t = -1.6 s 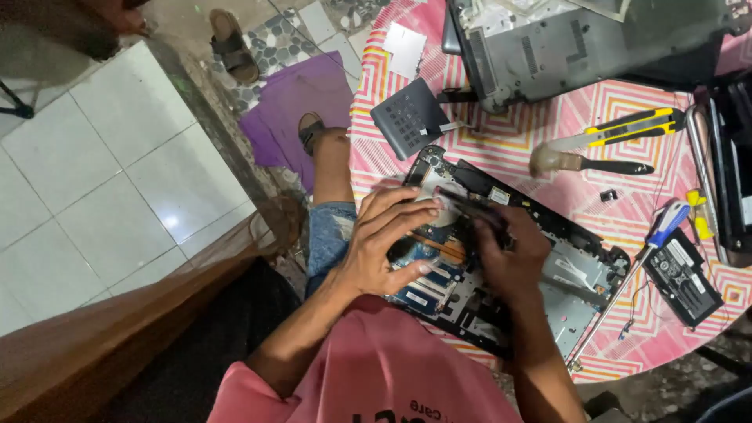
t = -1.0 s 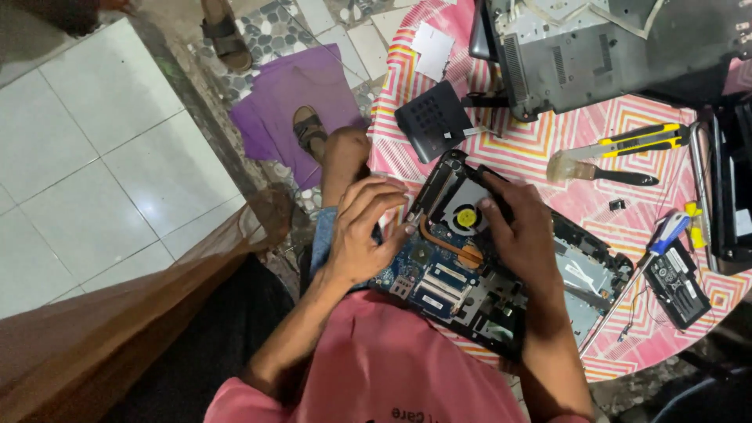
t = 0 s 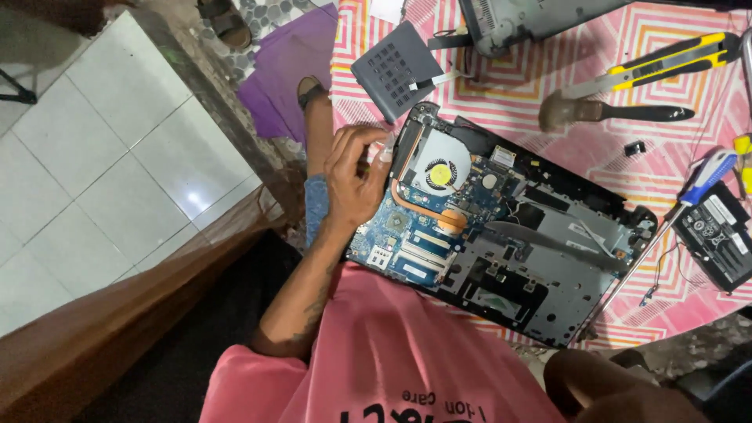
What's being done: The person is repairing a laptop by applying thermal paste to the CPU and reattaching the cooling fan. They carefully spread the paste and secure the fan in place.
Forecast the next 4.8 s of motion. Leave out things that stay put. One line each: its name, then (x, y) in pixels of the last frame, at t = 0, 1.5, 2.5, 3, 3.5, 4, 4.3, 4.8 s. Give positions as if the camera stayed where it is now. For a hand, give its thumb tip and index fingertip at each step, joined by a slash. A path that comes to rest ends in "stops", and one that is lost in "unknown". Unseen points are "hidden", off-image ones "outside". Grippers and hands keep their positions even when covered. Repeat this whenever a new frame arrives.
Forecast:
silver laptop cooling fan with yellow hub: (441, 170) (446, 173) (440, 176) (452, 164) (459, 158) (472, 170) (476, 177) (470, 167)
left hand: (386, 148)/(389, 136) (449, 178)/(458, 166) (459, 140)/(441, 138) (481, 113)/(459, 130) (496, 108)/(473, 125) (512, 153)/(494, 143) (524, 177)/(514, 151) (516, 141)/(485, 138)
right hand: outside (471, 185)/(466, 183) (468, 198)/(463, 190) (474, 185)/(467, 186) (473, 180)/(463, 181) (490, 177)/(489, 170) (477, 193)/(499, 197) (471, 181)/(497, 180)

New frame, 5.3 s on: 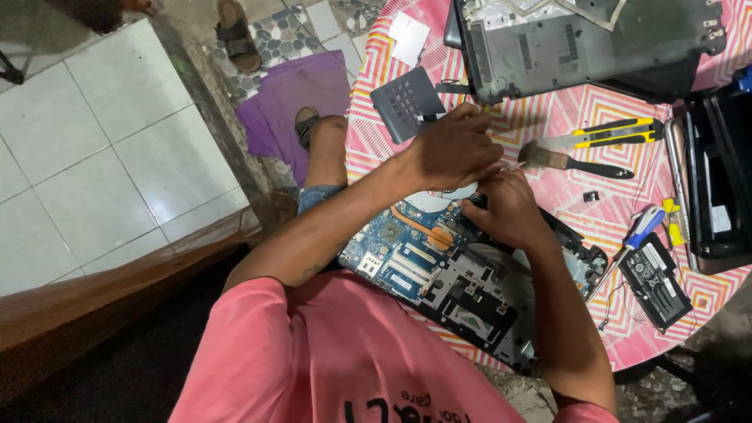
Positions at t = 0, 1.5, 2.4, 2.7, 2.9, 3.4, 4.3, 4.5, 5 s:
silver laptop cooling fan with yellow hub: (459, 190) (453, 191) (445, 191) (440, 183) (441, 182) (444, 173) (461, 202) (462, 206) (493, 232)
left hand: (505, 166)/(481, 161) (483, 161)/(482, 135) (418, 232)/(415, 194) (420, 231)/(412, 193) (420, 229)/(412, 193) (435, 211)/(434, 170) (443, 200)/(453, 162) (443, 218)/(431, 184) (440, 226)/(442, 200)
right hand: (463, 201)/(485, 206) (461, 204)/(478, 201) (461, 213)/(472, 216) (449, 210)/(466, 212) (451, 211)/(458, 210) (451, 204)/(456, 199) (498, 196)/(501, 194) (499, 203)/(498, 192) (494, 228)/(493, 208)

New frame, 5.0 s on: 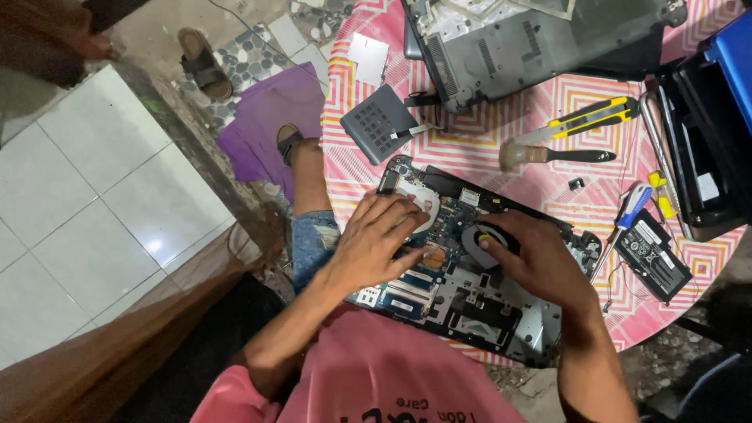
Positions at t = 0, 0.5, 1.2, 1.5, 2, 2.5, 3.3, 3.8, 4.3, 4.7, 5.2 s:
silver laptop cooling fan with yellow hub: (483, 242) (467, 235) (484, 251) (490, 251) (487, 226) (484, 223) hidden hidden hidden hidden hidden
left hand: (429, 247)/(427, 220) (426, 223)/(435, 209) (451, 229)/(453, 235) (456, 241)/(457, 243) (446, 227)/(442, 231) (442, 222)/(438, 228) (443, 261)/(440, 217) (445, 261)/(437, 224) (443, 258)/(432, 226) (446, 258)/(429, 228) (452, 254)/(436, 223)
right hand: (482, 239)/(479, 218) (463, 232)/(458, 210) (493, 223)/(481, 223) (458, 248)/(480, 240) (458, 235)/(472, 238) (459, 230)/(460, 229) (456, 211)/(462, 218) (456, 212)/(460, 215) (455, 213)/(459, 219) (456, 213)/(462, 220) (458, 224)/(463, 221)

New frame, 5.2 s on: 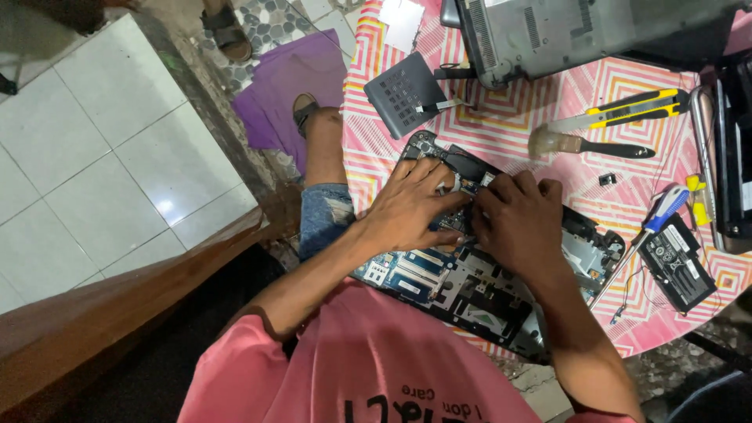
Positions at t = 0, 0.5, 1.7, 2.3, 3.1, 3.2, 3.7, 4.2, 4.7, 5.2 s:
left hand: (469, 236)/(455, 203) (466, 240)/(453, 205) (465, 237)/(453, 200) (466, 236)/(453, 205) (466, 226)/(447, 206) (464, 227)/(449, 207) (460, 213)/(450, 207) (469, 207)/(466, 212) (468, 219)/(461, 223) (476, 228)/(470, 236)
right hand: (477, 206)/(483, 204) (476, 208)/(479, 205) (477, 200)/(480, 201) (476, 209)/(480, 203) (469, 205)/(477, 204) (470, 204)/(477, 203) (471, 211)/(477, 208) (484, 209)/(487, 209) (467, 220)/(474, 222) (473, 232)/(481, 238)

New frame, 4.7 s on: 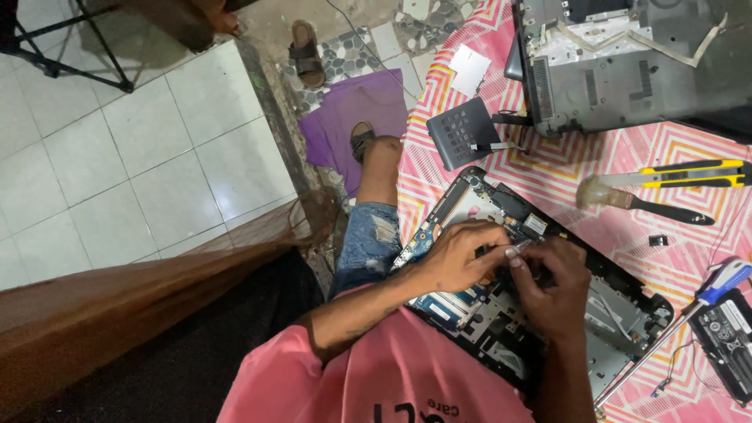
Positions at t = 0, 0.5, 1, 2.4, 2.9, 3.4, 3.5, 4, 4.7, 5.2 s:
silver laptop cooling fan with yellow hub: hidden hidden hidden (540, 277) (534, 282) (494, 266) (497, 248) (482, 218) (479, 217) (485, 218)
left hand: (512, 252)/(504, 255) (520, 261)/(512, 269) (492, 236)/(494, 223) (489, 305)/(490, 260) (522, 310)/(534, 257) (477, 251)/(496, 237) (480, 235)/(500, 217) (484, 197)/(495, 185) (480, 191)/(489, 183) (494, 189)/(502, 183)
right hand: (511, 254)/(517, 257) (515, 267)/(523, 274) (537, 256)/(531, 252) (525, 241)/(526, 238) (557, 239)/(556, 233) (527, 256)/(524, 241) (526, 240)/(520, 232) (506, 233)/(501, 232) (512, 244)/(504, 237) (517, 236)/(509, 233)

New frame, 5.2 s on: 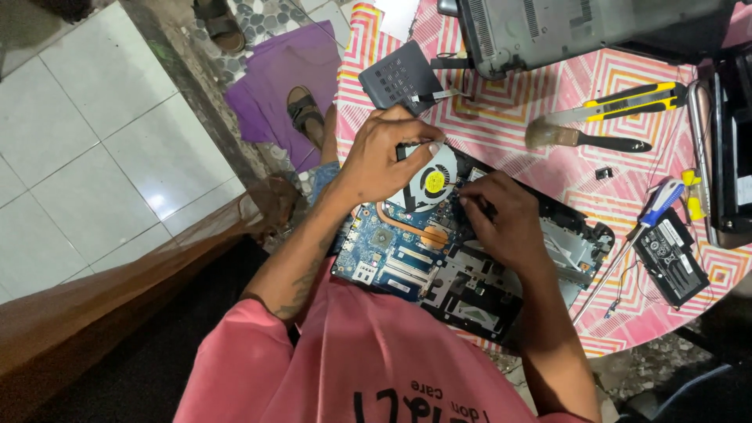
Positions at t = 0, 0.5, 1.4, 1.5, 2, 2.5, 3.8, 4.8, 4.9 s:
silver laptop cooling fan with yellow hub: (430, 180) (441, 171) (440, 174) (436, 175) (430, 177) (427, 165) (428, 172) (423, 177) (423, 178)
left hand: (435, 146)/(442, 139) (447, 135)/(447, 143) (449, 135)/(463, 128) (445, 136)/(461, 131) (441, 143)/(452, 138) (431, 131)/(433, 132) (440, 134)/(447, 133) (430, 145)/(438, 141) (431, 144)/(439, 140)
right hand: (465, 194)/(457, 191) (456, 202)/(452, 196) (474, 209)/(466, 216) (471, 212)/(463, 217) (462, 200)/(453, 192) (471, 191)/(465, 186) (453, 192)/(451, 192) stops

